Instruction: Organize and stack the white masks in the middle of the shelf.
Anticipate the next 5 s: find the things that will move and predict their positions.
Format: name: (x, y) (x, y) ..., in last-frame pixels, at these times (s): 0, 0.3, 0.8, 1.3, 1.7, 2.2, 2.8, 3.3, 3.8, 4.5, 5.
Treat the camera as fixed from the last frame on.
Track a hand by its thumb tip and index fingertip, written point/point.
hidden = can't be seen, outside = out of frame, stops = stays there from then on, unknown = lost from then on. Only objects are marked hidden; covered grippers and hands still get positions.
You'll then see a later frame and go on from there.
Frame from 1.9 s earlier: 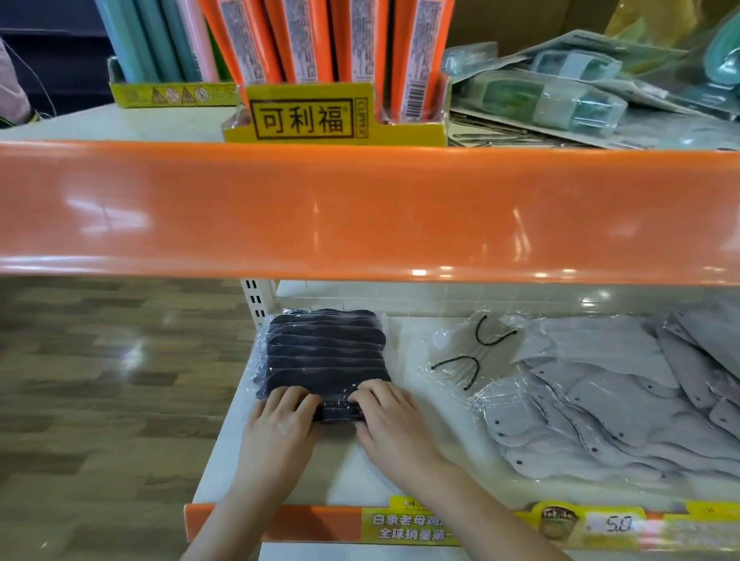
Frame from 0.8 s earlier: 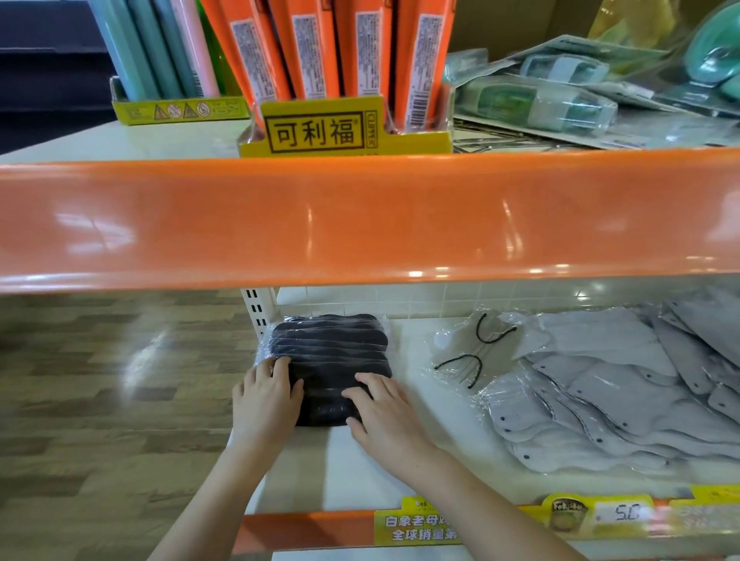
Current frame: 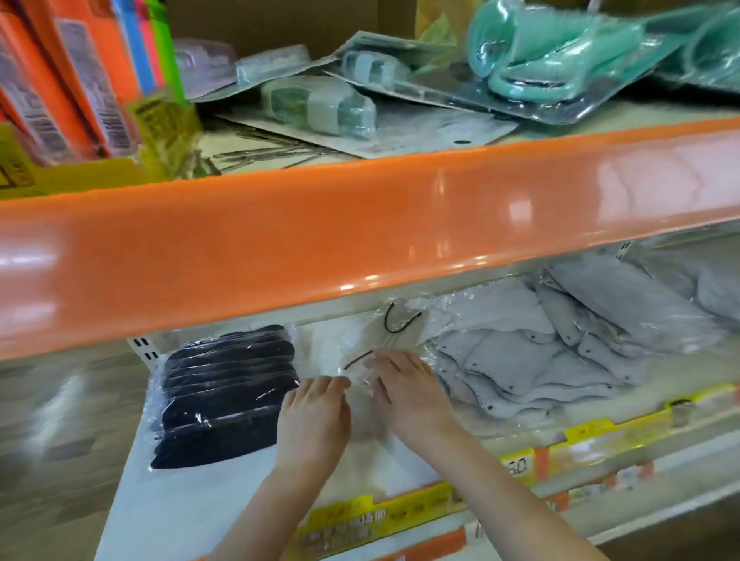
wrapped black and white mask: (509, 361) (509, 361) (509, 361) (517, 356) (517, 359) (519, 359) (540, 353) (495, 364) (440, 384) (289, 389) (246, 441)
left hand: (339, 401)/(348, 397) (425, 384)/(430, 381) (505, 384)/(501, 378) (515, 414)/(511, 376) (529, 409)/(513, 377) (498, 370)/(495, 370) (484, 357)/(494, 352) (431, 362)/(439, 348) (398, 365)/(387, 347) (249, 395)/(251, 391) (202, 455)/(210, 439)
right hand: (377, 381)/(366, 369) (457, 375)/(450, 367) (520, 388)/(510, 369) (530, 396)/(508, 365) (530, 381)/(524, 377) (552, 374)/(539, 370) (579, 321)/(580, 318) (558, 345)/(557, 321) (501, 367)/(483, 366) (347, 383)/(327, 379) (298, 434)/(277, 426)

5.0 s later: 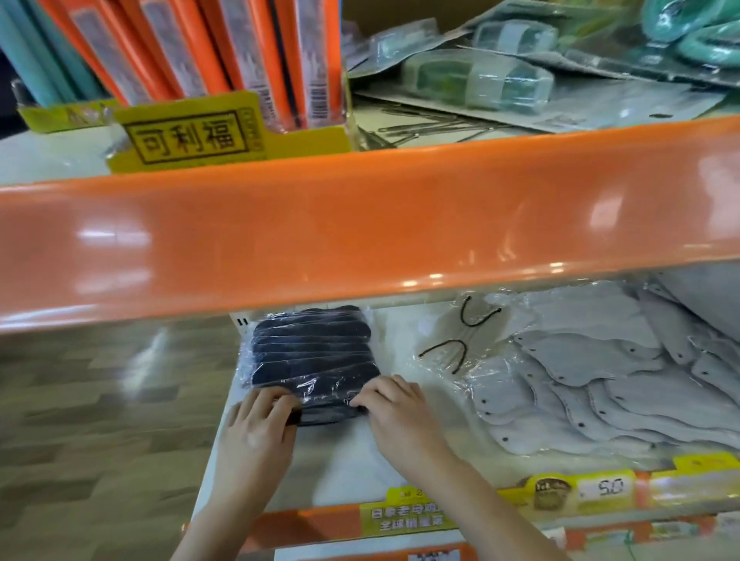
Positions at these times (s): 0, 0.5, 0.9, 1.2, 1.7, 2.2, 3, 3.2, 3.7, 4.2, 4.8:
wrapped black and white mask: (587, 357) (587, 357) (587, 357) (587, 357) (587, 357) (587, 357) (584, 357) (591, 359) (602, 369) (619, 370) (638, 375)
left hand: (289, 418)/(295, 404) (281, 449)/(292, 409) (290, 438)/(289, 411) (313, 415)/(298, 416) (325, 412)/(317, 404) (424, 402)/(430, 393) (593, 406)/(584, 379) (611, 399)/(582, 393) (608, 392)/(590, 404) (590, 351)/(583, 355) (575, 367)/(553, 342)
right hand: (374, 413)/(354, 403) (358, 433)/(354, 417) (348, 413)/(351, 416) (344, 414)/(351, 420) (353, 407)/(351, 411) (494, 391)/(490, 397) (630, 404)/(621, 378) (628, 404)/(620, 383) (635, 407)/(637, 398) (668, 381)/(663, 381) (696, 345)/(706, 345)

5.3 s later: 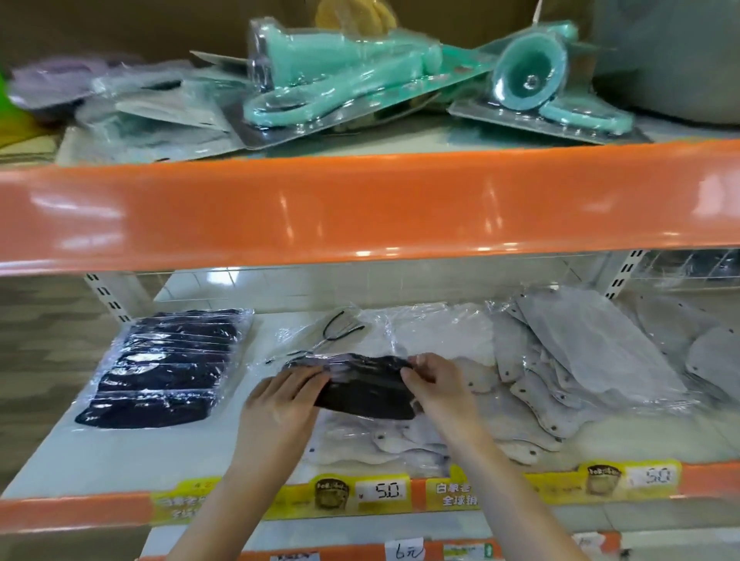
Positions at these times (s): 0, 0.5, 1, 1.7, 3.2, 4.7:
wrapped black and white mask: (361, 386) (239, 380) (160, 382) (152, 416) (143, 408) (143, 408)
wrapped black and white mask: (479, 411) (479, 411) (479, 411) (479, 411) (479, 411) (450, 406)
left hand: (312, 396)/(325, 377) (189, 382)/(205, 359) (114, 392)/(140, 375) (131, 432)/(144, 411) (266, 400)/(280, 398) (446, 427)/(442, 406)
right hand: (404, 368)/(400, 369) (243, 410)/(263, 391) (198, 411)/(193, 404) (182, 431)/(185, 424) (302, 382)/(299, 372) (474, 418)/(467, 418)

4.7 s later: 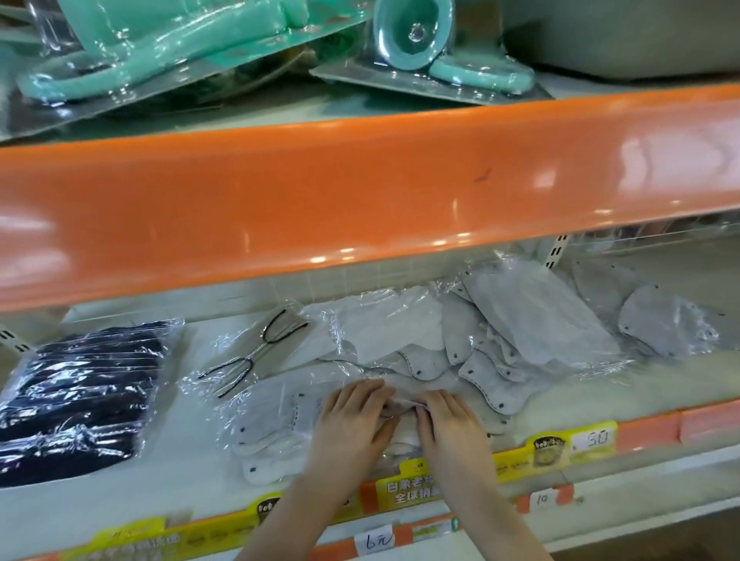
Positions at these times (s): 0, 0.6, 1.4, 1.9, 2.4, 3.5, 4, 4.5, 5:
wrapped black and white mask: (399, 399) (382, 383) (334, 397) (246, 416) (131, 425) (69, 466) (68, 458) (51, 462) (52, 449)
left hand: (396, 422)/(392, 399) (332, 373)/(338, 374) (315, 426)/(302, 396) (193, 442)/(225, 409) (105, 437)/(137, 404) (44, 491)/(63, 467) (12, 494)/(57, 461) (17, 402)/(19, 374) (27, 398)/(26, 378)
right hand: (423, 408)/(417, 408) (441, 391)/(434, 383) (394, 370)/(385, 368) (295, 394)/(300, 367) (144, 457)/(160, 423) (86, 499)/(89, 455) (66, 499)/(83, 457) (71, 447)/(93, 405) (70, 430)/(88, 381)

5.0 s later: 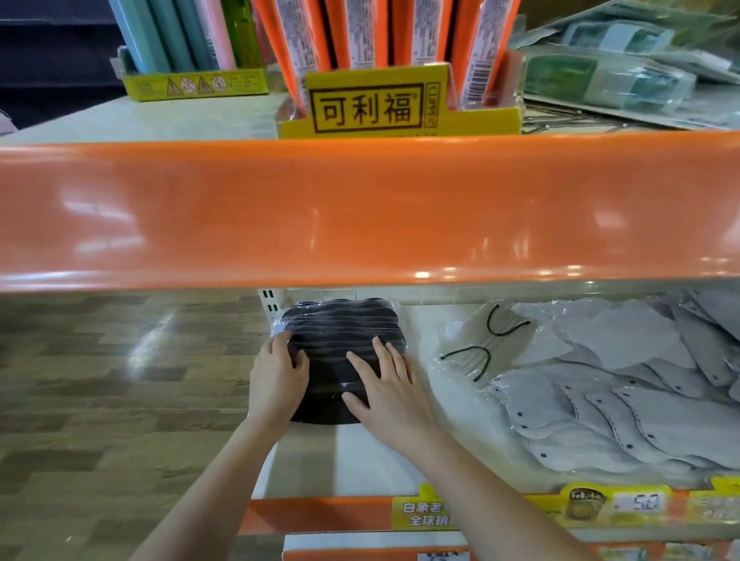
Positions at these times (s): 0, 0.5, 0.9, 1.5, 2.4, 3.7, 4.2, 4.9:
wrapped black and white mask: (324, 403) (315, 399) (348, 405) (345, 395) stops
wrapped black and white mask: (688, 426) (688, 426) (688, 426) (688, 426) (663, 428) (657, 382) (612, 399) (440, 380)
left hand: (298, 353)/(289, 335) (305, 329)/(292, 314) (325, 366)/(327, 356) (505, 393)/(505, 390) (688, 460)/(657, 435) (634, 359)/(624, 352) (589, 403)/(562, 365) (412, 391)/(420, 366)
right hand: (347, 388)/(351, 346) (338, 388)/(344, 346) (359, 369)/(358, 342) (534, 412)/(518, 397) (710, 464)/(688, 435) outside (692, 383)/(688, 377) (481, 422)/(476, 386)

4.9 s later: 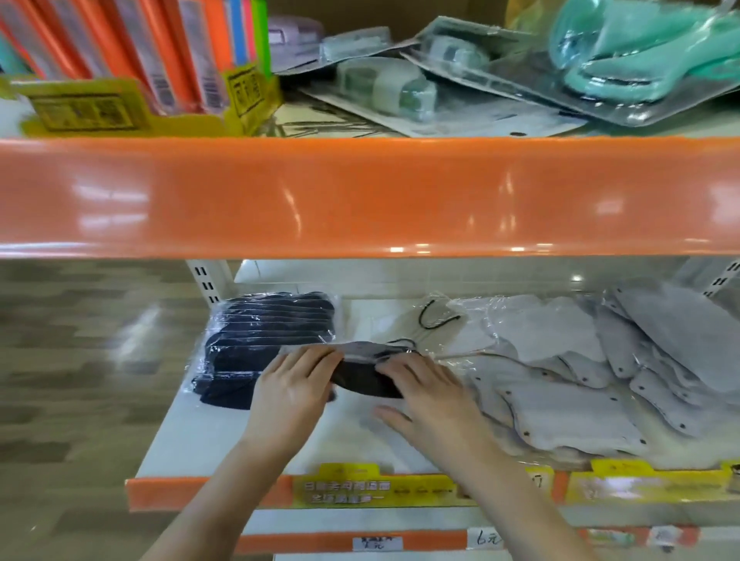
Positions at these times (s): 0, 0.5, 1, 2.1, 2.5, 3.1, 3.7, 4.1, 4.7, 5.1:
wrapped black and white mask: (356, 368) (280, 375) (272, 395) (254, 400) stops
wrapped black and white mask: (572, 416) (572, 416) (572, 416) (572, 416) (572, 416) (562, 416) (572, 420) (570, 414) (571, 379) (533, 394)
left hand: (325, 378)/(333, 354) (237, 379)/(252, 366) (228, 411)/(235, 406) (312, 413)/(323, 406) (415, 412)/(427, 403) (535, 431)/(529, 416) (552, 444)/(549, 415) (557, 445)/(545, 412) (519, 362)/(538, 372) (447, 369)/(459, 358)
right hand: (378, 406)/(383, 373) (322, 410)/(302, 387) (311, 421)/(301, 396) (333, 385)/(326, 374) (470, 392)/(455, 386) (563, 446)/(559, 397) (586, 450)/(565, 414) (578, 438)/(578, 426) (611, 403)/(612, 394) (599, 377)/(600, 384)

